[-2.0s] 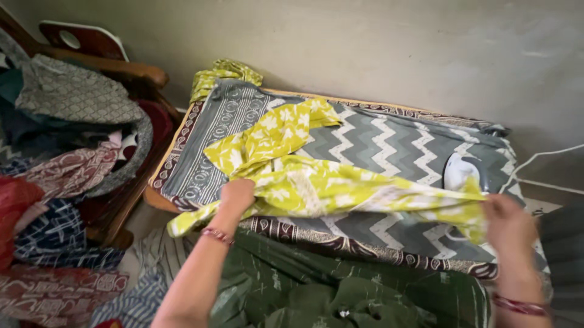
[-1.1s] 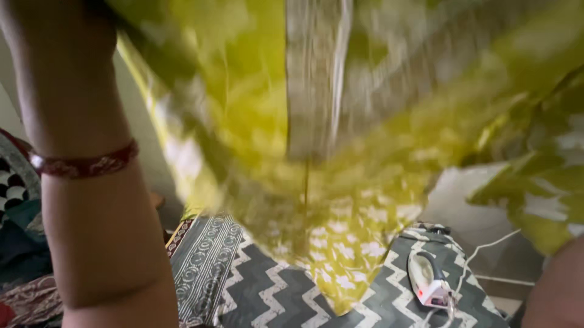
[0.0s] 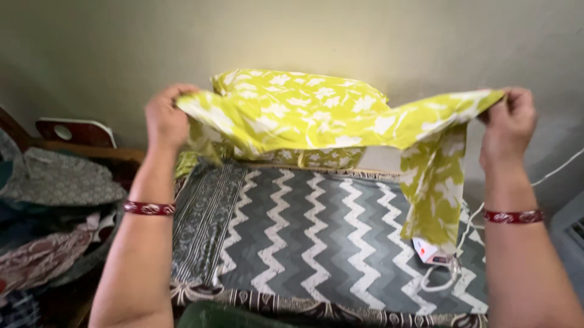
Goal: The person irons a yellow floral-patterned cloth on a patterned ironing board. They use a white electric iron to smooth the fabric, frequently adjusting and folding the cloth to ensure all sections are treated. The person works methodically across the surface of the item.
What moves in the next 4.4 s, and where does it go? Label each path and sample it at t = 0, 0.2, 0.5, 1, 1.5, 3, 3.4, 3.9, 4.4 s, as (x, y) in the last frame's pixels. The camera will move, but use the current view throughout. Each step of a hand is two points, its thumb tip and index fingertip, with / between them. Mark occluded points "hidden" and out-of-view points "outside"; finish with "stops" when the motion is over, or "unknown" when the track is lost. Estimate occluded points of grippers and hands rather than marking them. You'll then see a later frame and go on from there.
yellow floral garment: (306, 114) (311, 158) (315, 201) (314, 223) (312, 228) (306, 226) (316, 230) (320, 234) (313, 224)
left hand: (182, 100)/(196, 90) (207, 175)/(216, 168) (222, 234)/(227, 228) (228, 277)/(226, 269) (214, 281)/(217, 267) (177, 254)/(168, 252) (157, 263)/(156, 255) (222, 239)/(225, 232) (196, 258)/(198, 246)
right hand: (496, 97)/(499, 94) (455, 169)/(454, 169) (430, 232)/(427, 227) (428, 283)/(424, 276) (450, 296)/(462, 296) (413, 309)/(408, 297) (429, 275)/(424, 266) (413, 266)/(413, 258) (397, 275)/(396, 270)

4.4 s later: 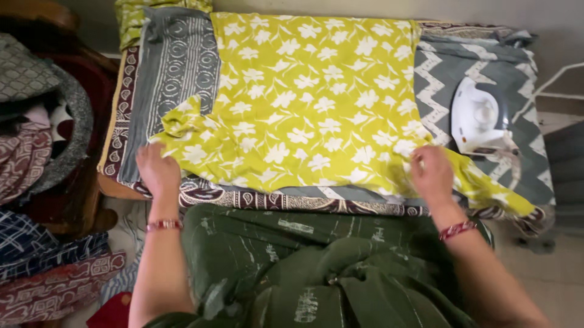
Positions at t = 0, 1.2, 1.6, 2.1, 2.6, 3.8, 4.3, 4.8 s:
white electric iron: (480, 116) (480, 116) (480, 116) (503, 119) (472, 144) (367, 173) (350, 159) (387, 176)
left hand: (171, 158)/(168, 145) (255, 201)/(257, 196) (351, 213)/(358, 198) (369, 215)/(383, 194) (363, 215)/(378, 201) (226, 154)/(213, 149) (269, 167)/(270, 156) (262, 167)/(259, 149)
right hand: (416, 159)/(417, 154) (377, 204)/(377, 200) (438, 184)/(436, 181) (516, 108)/(530, 103) (483, 135)/(493, 105) (376, 162)/(377, 137) (356, 153)/(353, 128) (389, 169)/(390, 144)

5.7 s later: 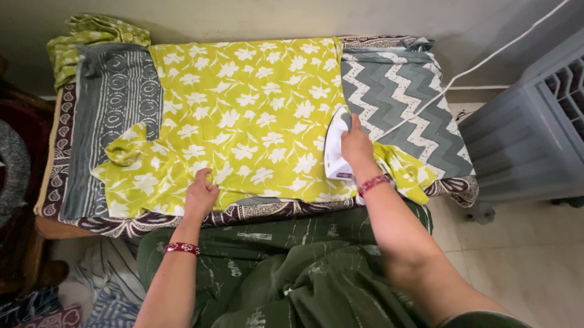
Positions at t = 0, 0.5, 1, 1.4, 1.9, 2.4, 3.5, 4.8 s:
yellow floral garment: (248, 123) (246, 120) (246, 120) (249, 125) (259, 116) (252, 119) (259, 116) (271, 126)
white electric iron: (341, 144) (327, 133) (319, 170) (335, 152) (306, 161) (268, 174) (257, 182) (227, 101)
left hand: (214, 188)/(208, 171) (215, 189)/(209, 172) (215, 189)/(209, 171) (210, 186)/(204, 172) (143, 195)/(110, 208) (111, 205)/(94, 208) (115, 189)/(97, 185) (171, 141)/(163, 140)
right hand: (344, 134)/(355, 115) (324, 110)/(340, 98) (316, 163)/(317, 145) (330, 145)/(330, 129) (307, 148)/(305, 133) (267, 172)/(264, 159) (258, 182)/(254, 169) (213, 95)/(230, 89)

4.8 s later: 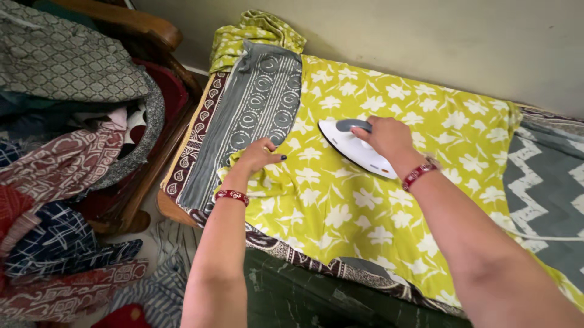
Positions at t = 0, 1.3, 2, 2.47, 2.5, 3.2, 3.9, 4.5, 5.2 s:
yellow floral garment: (388, 182) (379, 175) (376, 175) (381, 175) (381, 176) (379, 182) (393, 171) stops
white electric iron: (360, 146) (321, 120) (315, 150) (320, 168) (318, 173) (321, 163) (296, 219) (299, 214) (309, 216)
left hand: (279, 159)/(271, 153) (262, 165)/(257, 155) (260, 164)/(253, 155) (187, 155)/(186, 153) (183, 151)/(181, 147) (261, 216)/(231, 194) (240, 209)/(230, 203) (241, 215)/(232, 198) (252, 212)/(247, 210)
right hand: (350, 135)/(367, 133) (311, 108)/(326, 110) (310, 150)/(324, 144) (320, 173)/(330, 161) (321, 174)/(330, 161) (324, 168)/(321, 155) (302, 230)/(297, 212) (306, 225)/(300, 208) (317, 226)/(306, 210)

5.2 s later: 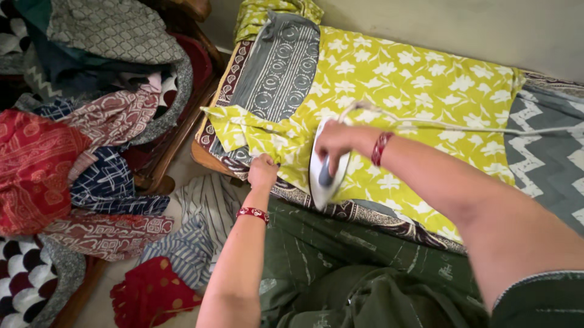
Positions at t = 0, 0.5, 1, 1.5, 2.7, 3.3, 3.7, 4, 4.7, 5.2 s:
yellow floral garment: (406, 128) (404, 127) (407, 132) (402, 131) (410, 129) (410, 141) (407, 133) (407, 136) (401, 134) (404, 137)
white electric iron: (328, 164) (331, 170) (347, 157) (447, 179) (372, 206) (350, 195) (357, 212) (351, 212) (424, 220) (385, 206)
left hand: (276, 166)/(271, 165) (275, 166)/(271, 164) (274, 166)/(270, 165) (271, 162)/(262, 158) (323, 191)/(327, 185) (282, 184)/(286, 178) (279, 174)/(278, 162) (274, 172)/(274, 161) (295, 136)/(287, 126) (291, 147)/(286, 134)
right hand: (335, 172)/(326, 160) (333, 174)/(328, 161) (338, 149)/(346, 144) (444, 165)/(453, 160) (364, 202)/(379, 190) (337, 183)/(352, 178) (344, 209)/(358, 198) (340, 210)/(351, 197) (418, 222)/(424, 207) (374, 204)/(386, 191)

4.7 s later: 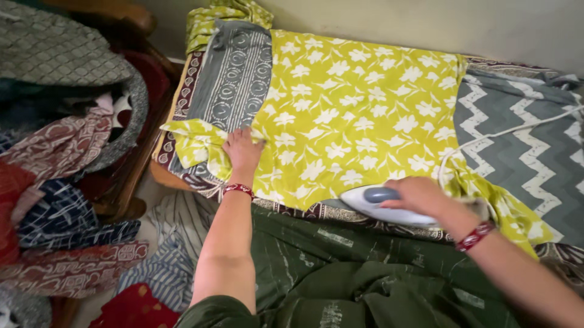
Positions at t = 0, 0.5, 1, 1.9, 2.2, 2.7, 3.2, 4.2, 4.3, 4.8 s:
white electric iron: (388, 203) (349, 195) (317, 206) (291, 162) (308, 158) (392, 168) (393, 213) (449, 197) (460, 184) (381, 199)
left hand: (257, 138)/(248, 129) (253, 150)/(246, 138) (232, 155)/(228, 154) (249, 187)/(249, 182) (248, 186)/(248, 181) (247, 186)/(246, 183) (319, 187)/(314, 165) (366, 220)/(371, 202) (385, 234)/(392, 219) (338, 196)/(337, 195)
right hand: (382, 206)/(387, 190) (338, 195)/(349, 181) (308, 208)/(313, 192) (285, 180)/(279, 167) (308, 182)/(299, 169) (385, 164)/(386, 152) (376, 208)/(388, 201) (450, 175)/(458, 167) (465, 169)/(475, 150) (377, 188)/(371, 171)

